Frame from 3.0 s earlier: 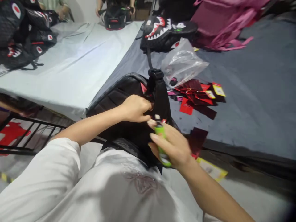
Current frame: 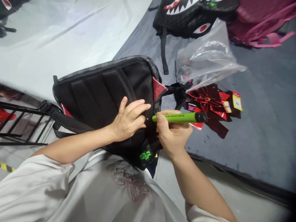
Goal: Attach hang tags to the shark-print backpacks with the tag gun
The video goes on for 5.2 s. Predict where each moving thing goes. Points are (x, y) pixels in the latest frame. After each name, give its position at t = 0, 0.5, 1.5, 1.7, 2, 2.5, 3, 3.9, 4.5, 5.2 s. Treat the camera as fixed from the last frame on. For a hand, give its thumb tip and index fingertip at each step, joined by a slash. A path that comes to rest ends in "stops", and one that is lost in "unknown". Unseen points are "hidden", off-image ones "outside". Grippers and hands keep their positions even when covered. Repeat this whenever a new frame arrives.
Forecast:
black checkered shark backpack: (109, 108) (108, 107) (106, 106) (106, 105) (106, 104) (105, 104) (106, 104) (104, 102) (107, 114) (129, 154)
green marker pen: (178, 117) (165, 112) (164, 114) (162, 111) (160, 107) (167, 112) (168, 111) (168, 110) (178, 126) (163, 156)
left hand: (145, 125)/(141, 122) (145, 122)/(143, 120) (136, 116)/(139, 118) (135, 116)/(138, 119) (136, 116)/(138, 119) (136, 117)/(137, 121) (136, 117)/(138, 120) (133, 120)/(141, 121) (133, 121)/(129, 120) (134, 141)/(132, 133)
right hand: (157, 113)/(155, 117) (145, 113)/(148, 115) (145, 116)/(147, 118) (144, 114)/(148, 116) (145, 114)/(149, 116) (146, 115)/(149, 115) (145, 114)/(149, 116) (146, 115)/(148, 116) (150, 123)/(152, 124) (147, 142)/(145, 140)

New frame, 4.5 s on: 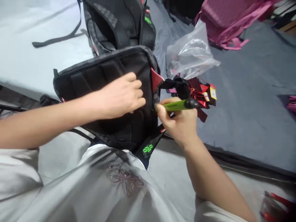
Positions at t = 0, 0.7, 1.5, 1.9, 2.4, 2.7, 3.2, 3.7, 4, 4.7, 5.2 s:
black checkered shark backpack: (111, 102) (135, 136) (136, 133) (141, 128) (132, 127) (131, 127) (131, 125) (132, 123) (132, 122) (132, 125) (130, 124)
green marker pen: (177, 105) (165, 133) (162, 132) (162, 137) (153, 134) (156, 132) (150, 95) (152, 98) (167, 116) (152, 114) (151, 113)
left hand: (136, 106)/(133, 107) (138, 125)/(135, 118) (137, 125)/(139, 116) (120, 118)/(117, 108) (140, 104)/(159, 82) (138, 109)/(159, 83) (139, 102)/(155, 77) (140, 102)/(155, 77) (140, 101)/(155, 78) (143, 101)/(153, 78) (142, 101)/(152, 78)
right hand: (153, 106)/(154, 108) (150, 124)/(150, 120) (151, 123)/(152, 121) (151, 126)/(152, 126) (145, 130)/(144, 125) (147, 124)/(148, 117) (140, 102)/(153, 82) (144, 102)/(154, 83) (156, 111)/(155, 100) (147, 113)/(142, 109) (146, 113)/(141, 110)

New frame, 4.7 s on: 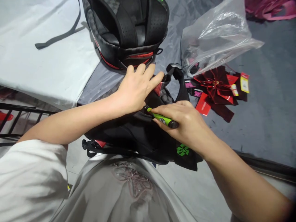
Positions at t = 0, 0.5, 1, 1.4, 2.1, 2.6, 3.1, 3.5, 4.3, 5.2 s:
black checkered shark backpack: (139, 129) (137, 129) (138, 130) (138, 129) (133, 137) (128, 144) (127, 146) (126, 145) (126, 144) (129, 134)
green marker pen: (162, 118) (161, 118) (162, 119) (161, 120) (142, 126) (123, 130) (114, 126) (110, 126) (98, 89) (100, 78)
left hand: (151, 102)/(164, 73) (150, 102)/(163, 73) (149, 102)/(164, 73) (150, 102)/(164, 73) (117, 113)/(138, 72) (103, 116)/(114, 79) (98, 114)/(104, 76) (93, 113)/(99, 76) (92, 109)/(88, 71) (93, 110)/(95, 78)
right hand: (156, 118)/(150, 113) (155, 118)/(148, 113) (155, 119)/(149, 113) (155, 119)/(148, 114) (137, 126)/(132, 121) (118, 130)/(113, 126) (110, 127)/(106, 122) (105, 126)/(102, 120) (101, 109)/(90, 90) (101, 102)/(92, 82)

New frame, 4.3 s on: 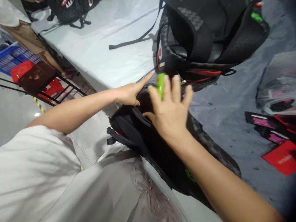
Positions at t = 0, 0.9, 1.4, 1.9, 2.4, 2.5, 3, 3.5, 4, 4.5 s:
black checkered shark backpack: (162, 148) (164, 141) (164, 140) (162, 141) (162, 141) (162, 143) (161, 140) (161, 141) (157, 140) (153, 134)
green marker pen: (160, 86) (162, 78) (163, 76) (163, 78) (161, 116) (161, 118) (156, 118) (152, 118) (153, 117) (149, 119)
left hand: (139, 103)/(153, 69) (138, 104)/(152, 77) (139, 102)/(152, 80) (148, 105)/(157, 67) (151, 105)/(159, 72) (151, 105)/(158, 73) (149, 106)/(157, 75) (148, 105)/(157, 75) (146, 103)/(156, 75) (147, 99)/(151, 74)
right hand: (151, 105)/(154, 85) (150, 100)/(153, 79) (152, 98)/(153, 79) (156, 97)/(155, 79) (157, 117)/(155, 110) (155, 116)/(153, 110) (153, 118)/(150, 111) (152, 118)/(149, 112) (149, 119)/(148, 113) (144, 120)/(148, 117)

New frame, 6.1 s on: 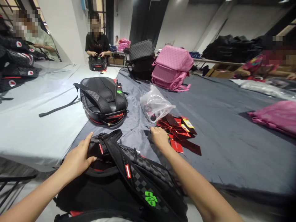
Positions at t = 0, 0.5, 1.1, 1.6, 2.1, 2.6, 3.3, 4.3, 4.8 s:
black checkered shark backpack: (120, 182) (109, 182) (109, 182) (109, 193) (112, 186) (103, 189) (105, 189) (114, 186) (118, 180)
green marker pen: hidden (154, 149) (153, 171) (108, 181) (102, 172) (116, 166) (105, 159) (147, 167) (171, 171)
black and pink hang tag: (151, 129) (116, 155) (104, 182) (92, 175) (93, 167) hidden hidden hidden hidden
left hand: (93, 153)/(91, 132) (109, 158)/(112, 148) (92, 189)/(102, 183) (82, 178)/(82, 170) (82, 176)/(70, 158) (81, 174)/(75, 159) (78, 176)/(74, 159) (83, 169)/(76, 156) (90, 159)/(81, 152)
right hand: (152, 132)/(151, 132) (129, 155)/(122, 147) (115, 178)/(111, 183) (110, 172)/(99, 173) (103, 168)/(101, 171) (89, 170)/(89, 168) (76, 175)/(77, 169) (120, 170)/(119, 170) (164, 166)/(160, 160)

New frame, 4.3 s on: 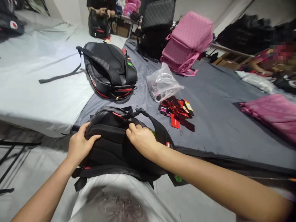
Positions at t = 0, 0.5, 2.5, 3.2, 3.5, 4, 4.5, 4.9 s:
black checkered shark backpack: (123, 148) (125, 145) (241, 106) stops
black checkered shark backpack: (110, 70) (110, 70) (132, 108) (129, 128) (127, 125) (125, 133) (130, 131) (129, 131)
green marker pen: (156, 133) (175, 137) (193, 115) (178, 132) (172, 139) (163, 149) (167, 137) (171, 126)
left hand: (97, 133)/(89, 122) (104, 125)/(93, 119) (150, 146)/(147, 119) (141, 121)/(139, 115) (121, 109)/(116, 110) (153, 117)/(145, 110) (151, 119)/(144, 112) (138, 104)/(129, 95)
right hand: (134, 134)/(131, 134) (170, 133)/(166, 129) (189, 111)/(187, 104) (153, 138)/(147, 133) (144, 138)/(140, 135) (144, 137)/(140, 132) (149, 123)/(149, 119) (152, 124)/(151, 119)

